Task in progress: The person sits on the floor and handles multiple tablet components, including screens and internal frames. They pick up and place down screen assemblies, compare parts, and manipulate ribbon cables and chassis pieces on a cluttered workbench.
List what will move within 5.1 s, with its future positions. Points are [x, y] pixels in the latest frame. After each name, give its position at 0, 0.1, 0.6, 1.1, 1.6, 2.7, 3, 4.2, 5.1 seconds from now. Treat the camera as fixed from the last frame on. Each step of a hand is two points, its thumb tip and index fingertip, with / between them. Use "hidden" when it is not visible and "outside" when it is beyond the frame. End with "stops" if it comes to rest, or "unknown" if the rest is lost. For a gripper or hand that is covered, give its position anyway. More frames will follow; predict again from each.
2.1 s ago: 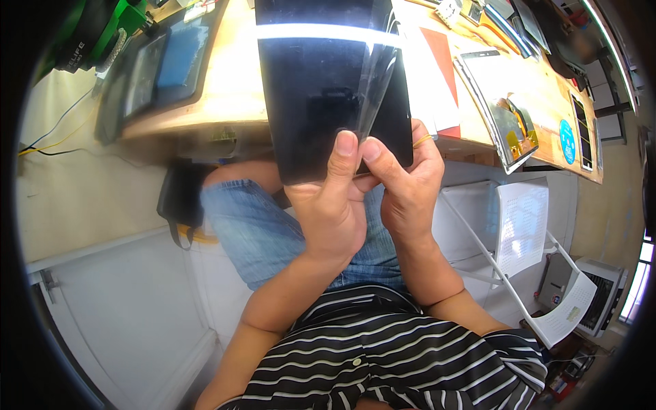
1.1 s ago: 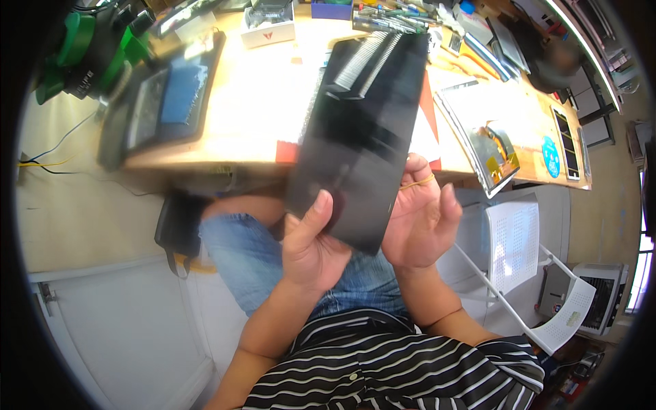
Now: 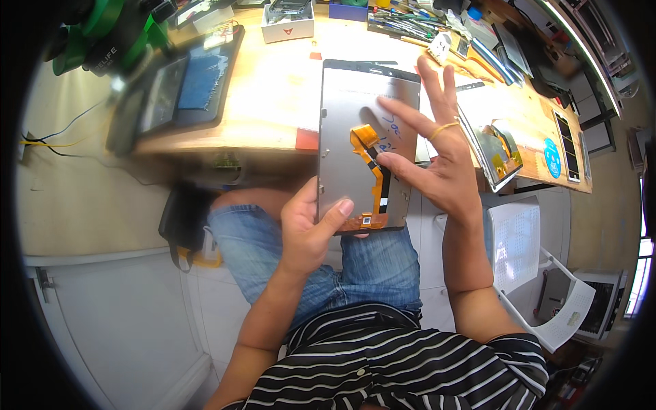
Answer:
tablet screen with blue handwriting: [367, 143] [369, 145] [367, 157] [367, 138] [375, 144] [356, 137] [393, 154] [527, 136] [531, 135]
left hand: [349, 202]/[350, 175] [352, 205]/[355, 180] [348, 206]/[350, 180] [345, 192]/[348, 167] [356, 198]/[359, 171] [338, 189]/[337, 164] [366, 203]/[367, 175] [266, 189]/[274, 187] [299, 189]/[307, 188]
right hand: [385, 157]/[387, 107] [379, 156]/[374, 119] [374, 157]/[374, 131] [396, 140]/[383, 124] [388, 132]/[389, 124] [425, 131]/[424, 145] [427, 154]/[415, 132] [541, 124]/[537, 125] [469, 122]/[471, 109]

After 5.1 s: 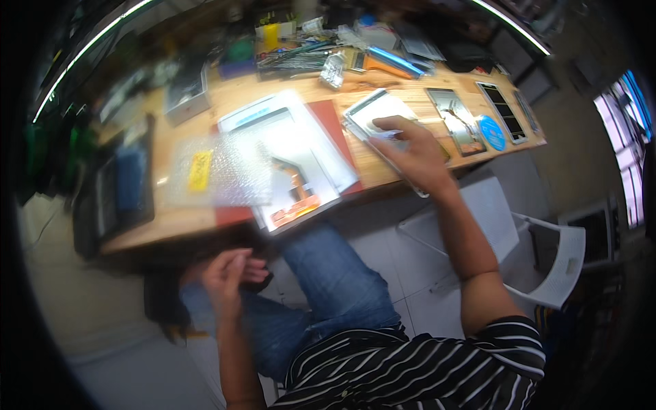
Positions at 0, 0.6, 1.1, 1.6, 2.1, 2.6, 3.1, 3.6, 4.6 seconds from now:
tablet screen with yellow tape: [387, 121] [387, 121] [394, 135] [398, 135] stops
clear plastic storage bin: hidden hidden hidden hidden hidden [147, 266] [169, 233] [191, 205] [191, 205]
left hand: [237, 256]/[245, 251] [234, 260]/[244, 256] [236, 260]/[245, 256] [243, 248]/[252, 243] [251, 224]/[228, 185] [266, 259]/[246, 236] [184, 265]/[183, 264] [200, 227]/[194, 222] [203, 208]/[203, 208]
right hand: [375, 140]/[376, 124] [408, 152]/[436, 118] [403, 172]/[436, 126] [406, 158]/[436, 121] [323, 218]/[317, 169] [320, 274]/[316, 269] [296, 269]/[304, 267] [298, 268]/[306, 269] [295, 278]/[300, 275]

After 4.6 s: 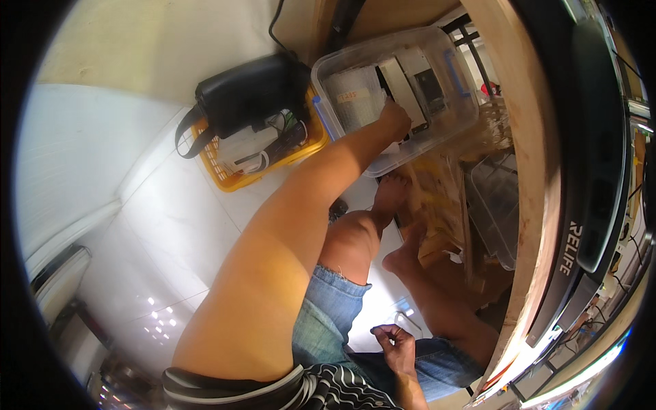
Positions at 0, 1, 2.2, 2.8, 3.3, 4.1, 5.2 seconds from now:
tablet screen with blue handwriting: [490, 385] [490, 385] [490, 385] [490, 385] [489, 375] [488, 375] [377, 394]
clear plastic storage bin: [395, 97] [395, 97] [360, 98] hidden hidden hidden hidden
bubble-wrapped part packet: [357, 99] [341, 101] hidden hidden hidden hidden hidden
left hand: [400, 130]/[397, 126] [396, 125]/[402, 117] [386, 118]/[385, 114] [336, 220]/[344, 200] [408, 395]/[421, 389] outside/[405, 406] outside/[423, 368]
right hand: [373, 332]/[374, 330] [370, 334]/[371, 329] [358, 332]/[359, 326] outside/[445, 406] [468, 385]/[472, 390] [473, 386]/[471, 389] [406, 408]/[412, 404]

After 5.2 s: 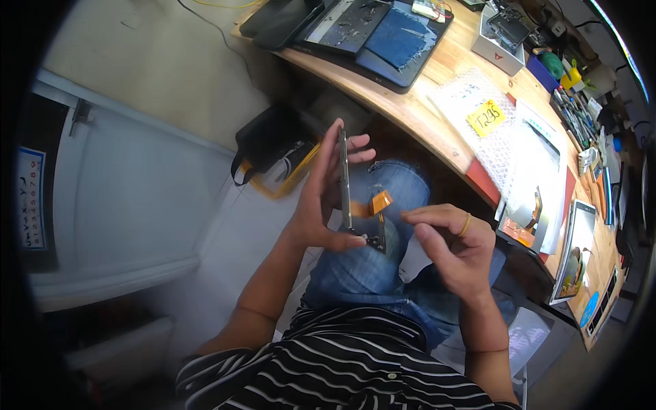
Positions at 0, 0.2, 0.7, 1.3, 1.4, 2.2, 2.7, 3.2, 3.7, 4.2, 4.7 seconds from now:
tablet screen with blue handwriting: [345, 184] [370, 170] [397, 182] [399, 180] [400, 180] [343, 186] [363, 184] [409, 186] [420, 177] [422, 170] [426, 177]
left hand: [369, 246]/[337, 122] [387, 233]/[349, 108] [403, 244]/[370, 111] [406, 239]/[362, 113] [403, 239]/[366, 114] [248, 166]/[328, 88] [249, 119]/[350, 68] [291, 106]/[410, 56] [304, 98]/[433, 64] [321, 108]/[445, 76] [334, 114]/[457, 86]
right hand: [415, 232]/[411, 216] [392, 221]/[385, 202] [405, 232]/[405, 210] [406, 233]/[421, 174] [407, 231]/[425, 173] [438, 221]/[447, 192] [410, 260]/[405, 222] [429, 259]/[425, 228] [431, 254]/[430, 227] [430, 248]/[429, 230] [433, 251]/[430, 235]

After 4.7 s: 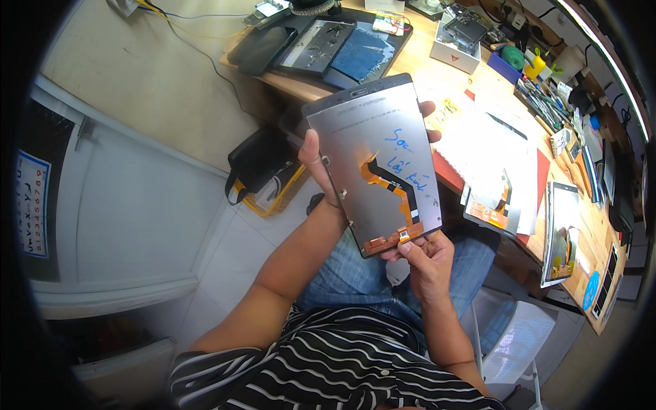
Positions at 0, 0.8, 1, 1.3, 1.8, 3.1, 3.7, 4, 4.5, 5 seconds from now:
tablet screen with blue handwriting: [375, 166] [478, 202] [505, 213] [550, 224] [549, 229] [545, 234] [538, 231] [537, 230] [534, 229] [528, 226]
left hand: [298, 124]/[402, 90] [461, 115]/[518, 127] [484, 126]/[493, 127] [490, 269]/[517, 242] [498, 264]/[516, 263] [495, 267]/[513, 263] [507, 256]/[510, 254] [504, 255]/[512, 252] [492, 269]/[509, 254] [498, 278]/[510, 174]
right hand: [405, 243]/[403, 230] [527, 256]/[460, 190] [549, 269]/[509, 196] [575, 270]/[545, 191] [576, 270]/[544, 193] [568, 273]/[539, 199] [559, 270]/[537, 201] [560, 271]/[541, 206] [562, 267]/[532, 201] [552, 253]/[509, 206]

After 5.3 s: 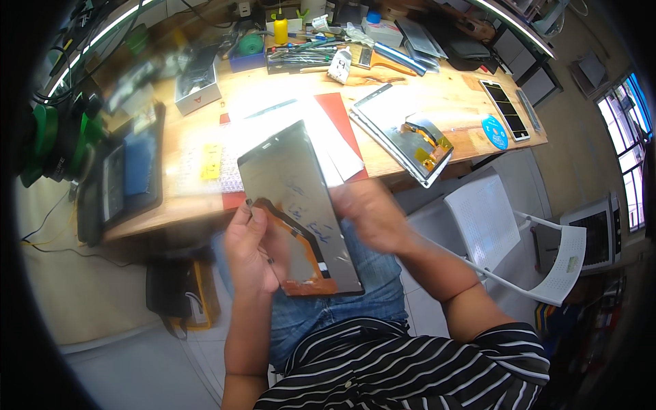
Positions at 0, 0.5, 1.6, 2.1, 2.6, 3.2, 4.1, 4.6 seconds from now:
tablet screen with blue handwriting: [300, 210] [271, 218] [407, 117] [480, 172] [472, 190] [472, 188] [488, 100] [465, 90]
tablet screen with yellow tape: [404, 130] [400, 128] [451, 107] stops
white tablet inner frame: hidden hidden hidden [403, 136] [404, 146] [411, 127] [432, 65] [454, 82]
left hand: [260, 212]/[264, 190] [234, 220]/[235, 203] [375, 86]/[373, 74] [392, 101]/[383, 88] [372, 148]/[420, 122] [387, 134]/[425, 106] [440, 45]/[431, 54] [466, 68]/[431, 57]
right hand: [330, 193]/[314, 213] [403, 154]/[433, 110] [493, 153]/[409, 131] [525, 198]/[461, 155] [506, 209]/[454, 175] [508, 209]/[455, 175] [487, 107]/[479, 99] [465, 90]/[451, 80]

